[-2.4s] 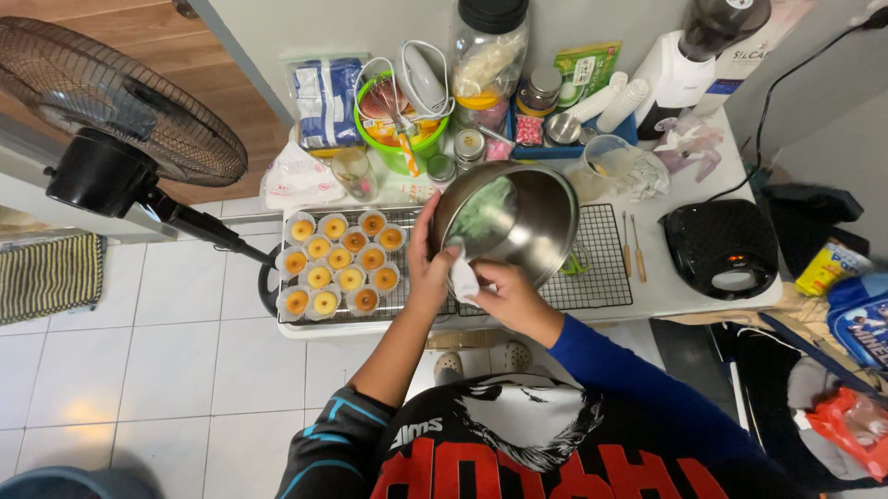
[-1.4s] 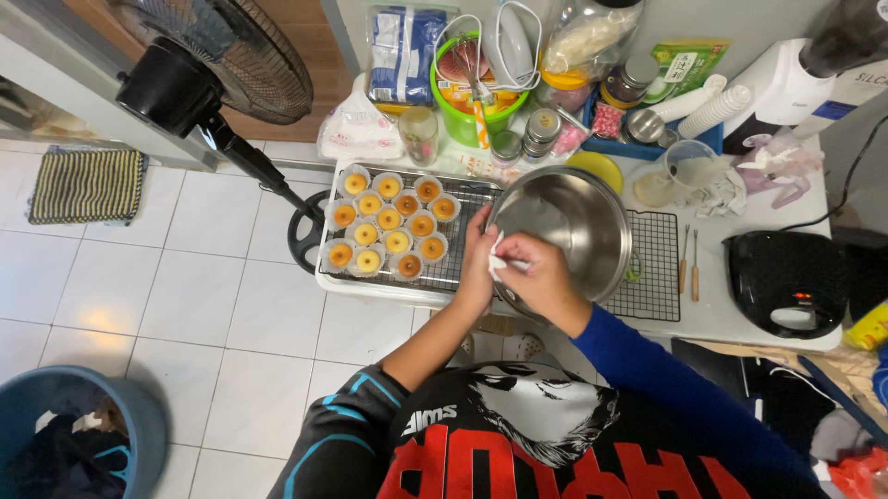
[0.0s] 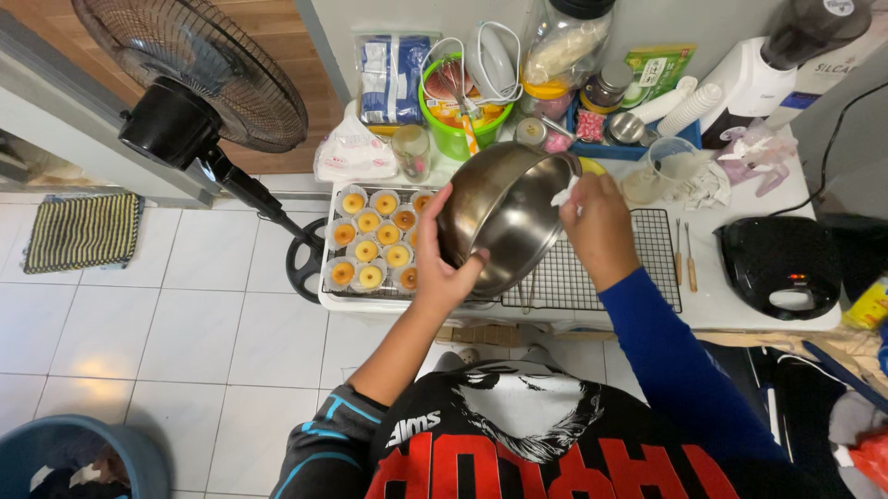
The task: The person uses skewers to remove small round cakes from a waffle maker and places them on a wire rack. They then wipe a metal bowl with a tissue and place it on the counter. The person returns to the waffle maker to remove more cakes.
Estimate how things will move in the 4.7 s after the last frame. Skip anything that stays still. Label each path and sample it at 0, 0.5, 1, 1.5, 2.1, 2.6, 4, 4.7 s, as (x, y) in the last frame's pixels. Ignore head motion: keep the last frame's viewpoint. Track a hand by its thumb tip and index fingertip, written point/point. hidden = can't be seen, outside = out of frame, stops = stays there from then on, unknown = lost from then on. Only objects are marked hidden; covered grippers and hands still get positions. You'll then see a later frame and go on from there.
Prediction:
stainless steel bowl: (505, 219) (503, 195) (506, 192) (515, 233) (536, 222) (527, 232) (555, 281) (545, 259)
white tissue: (565, 194) (493, 282) (559, 194) (591, 184) (479, 294) (496, 276) hidden (492, 295)
left hand: (481, 254)/(447, 190) (471, 246)/(427, 186) (496, 253)/(438, 196) (496, 261)/(465, 199) (472, 259)/(448, 196) (466, 250)/(449, 197) (500, 272)/(493, 234) (482, 250)/(475, 221)
right hand: (569, 204)/(578, 198) (491, 280)/(495, 278) (553, 206)/(566, 210) (553, 219)/(542, 194) (484, 299)/(478, 286) (500, 274)/(496, 257) (497, 279)/(489, 264) (483, 273)/(483, 262)

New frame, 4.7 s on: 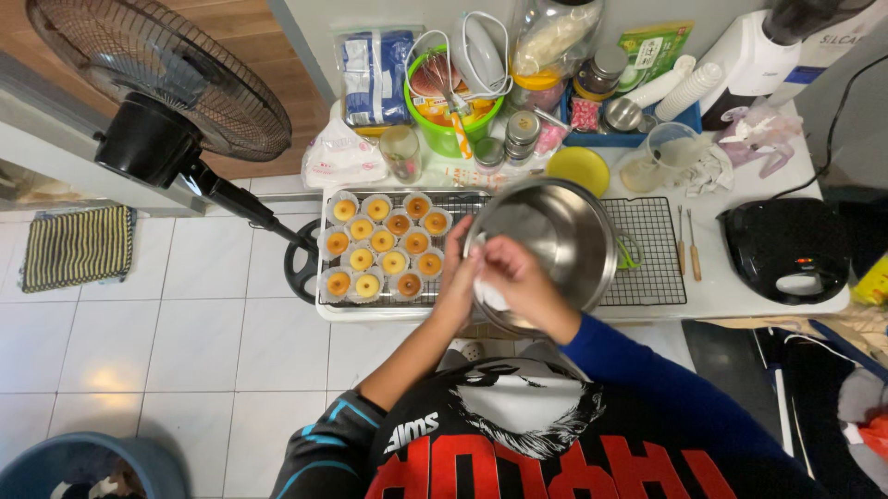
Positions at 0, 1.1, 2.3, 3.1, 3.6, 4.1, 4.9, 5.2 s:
stainless steel bowl: (542, 254) (565, 298) (832, 241) (850, 185) (751, 212) (816, 188) (774, 268) (781, 237)
white tissue: (490, 292) (577, 221) outside outside (819, 249) (864, 216) outside (884, 199)
left hand: (477, 248)/(468, 218) (521, 271)/(516, 245) (734, 199)/(749, 150) (815, 141)/(839, 146) (726, 167)/(746, 163) (784, 216)/(793, 207) (732, 229)/(714, 255) (691, 186)/(708, 201)
right hand: (479, 270)/(479, 259) (581, 238)/(580, 225) outside outside (765, 303)/(786, 255) (789, 274)/(811, 220) outside/(868, 246) outside/(877, 193)

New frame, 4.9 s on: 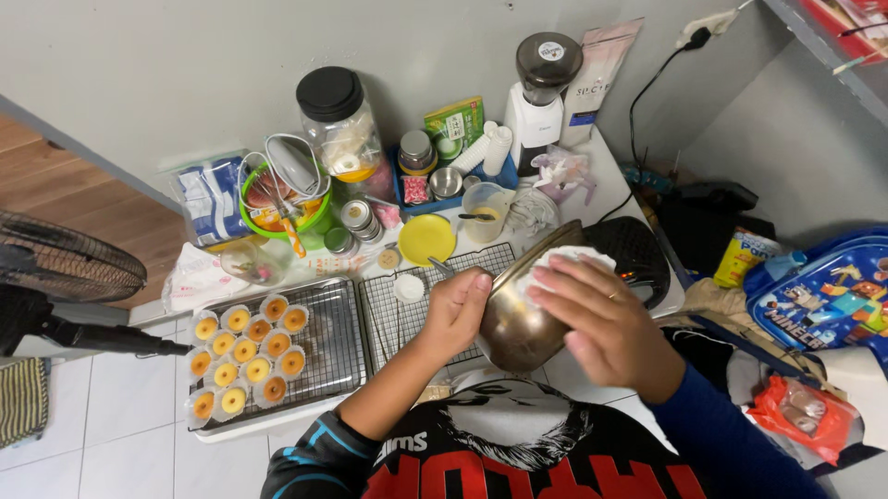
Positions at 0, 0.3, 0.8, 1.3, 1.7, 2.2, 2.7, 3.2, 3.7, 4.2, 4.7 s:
stainless steel bowl: (530, 302) (533, 273) (525, 270) (492, 218) (500, 217) (498, 214) (475, 215) (480, 213) (487, 222) (507, 242) (458, 236)
white tissue: (570, 266) (600, 222) (565, 195) (580, 224) (556, 249) (590, 188) (552, 209) (531, 249) (490, 307) (565, 308) (470, 282)
left hand: (484, 278)/(485, 301) (448, 247)/(468, 255) (439, 241)/(465, 250) (406, 217)/(438, 195) (419, 226)/(454, 209) (406, 221)/(445, 199) (388, 229)/(420, 201) (386, 224)/(424, 198) (373, 216)/(419, 195) (385, 217)/(427, 201) (343, 249)/(386, 222)
right hand: (571, 325)/(537, 283) (635, 242)/(599, 216) (633, 211)/(575, 198) (567, 295)/(582, 229) (529, 328)/(543, 262) (618, 241)/(598, 182) (525, 312)/(561, 218) (490, 342)/(508, 261) (478, 370)/(466, 326) (562, 384)/(543, 329) (460, 382)/(441, 307)

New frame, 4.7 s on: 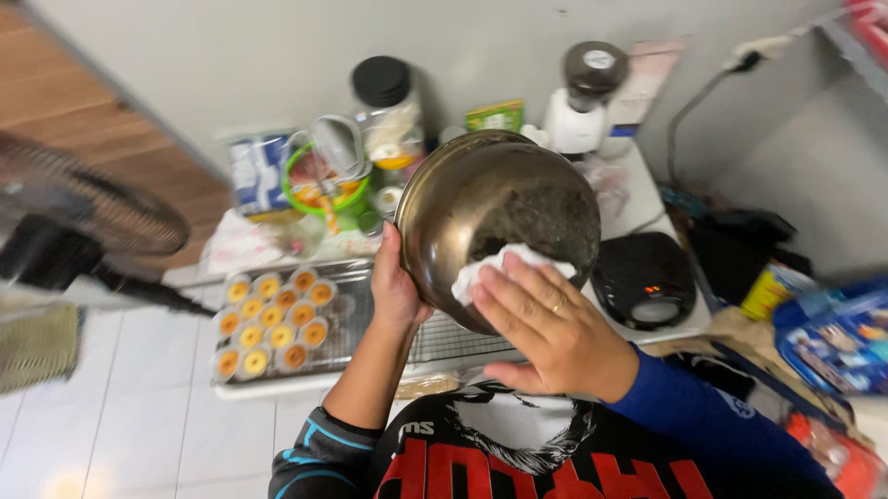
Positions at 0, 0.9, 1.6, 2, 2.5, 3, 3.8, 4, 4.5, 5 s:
stainless steel bowl: (498, 229) (292, 358) outside outside outside outside outside hidden hidden hidden
white tissue: (508, 270) (292, 459) (316, 476) outside outside outside outside outside hidden hidden
left hand: (387, 225)/(430, 206) (181, 453)/(217, 389) outside outside outside outside unknown
right hand: (484, 366)/(477, 289) outside (330, 408)/(286, 482) outside outside outside outside outside unknown

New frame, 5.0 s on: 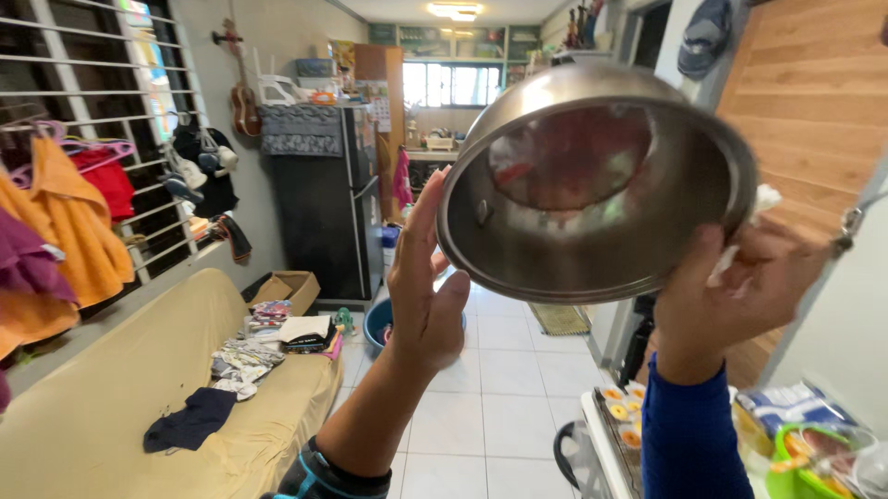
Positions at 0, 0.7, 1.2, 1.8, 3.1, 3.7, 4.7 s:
stainless steel bowl: (597, 183) outside outside outside outside outside outside
white tissue: (760, 205) outside outside outside outside stops
left hand: (457, 265)/(430, 185) (625, 469)/(663, 493) outside outside outside outside outside
right hand: (709, 225)/(728, 245) outside outside outside outside outside outside

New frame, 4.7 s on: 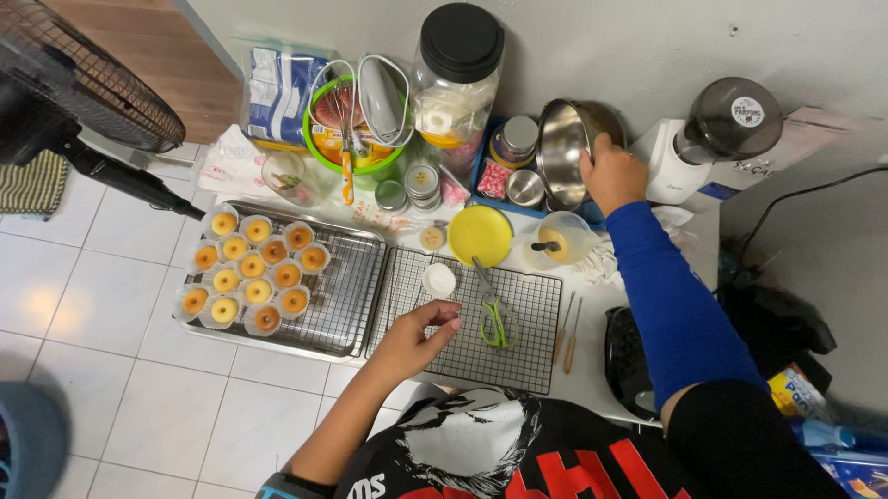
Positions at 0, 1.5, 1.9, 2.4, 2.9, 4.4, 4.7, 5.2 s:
green-handled scissors: (493, 308) (493, 308) (493, 308) (473, 325) (455, 333) stops
wooden-handled metal skewer: (563, 328) (563, 328) (563, 328) (563, 328) (564, 326) (670, 397) (654, 385) (660, 398)
wooden-handled metal skewer: (573, 337) (573, 337) (573, 337) (573, 337) (573, 330) (685, 409) (711, 435) (713, 427)
left hand: (457, 323)/(457, 308) (429, 355)/(423, 337) (406, 325)/(402, 321) (407, 329)/(402, 327) (420, 344)/(410, 343) (640, 420)/(635, 410) (639, 400)/(636, 404) (654, 423)/(657, 414)
right hand: (582, 153)/(602, 153) (521, 405)/(524, 395) (502, 332)/(510, 323) (460, 354)/(471, 351) (559, 334)/(570, 339) (669, 414)/(664, 391) (692, 420)/(679, 437) (677, 422)/(662, 428)

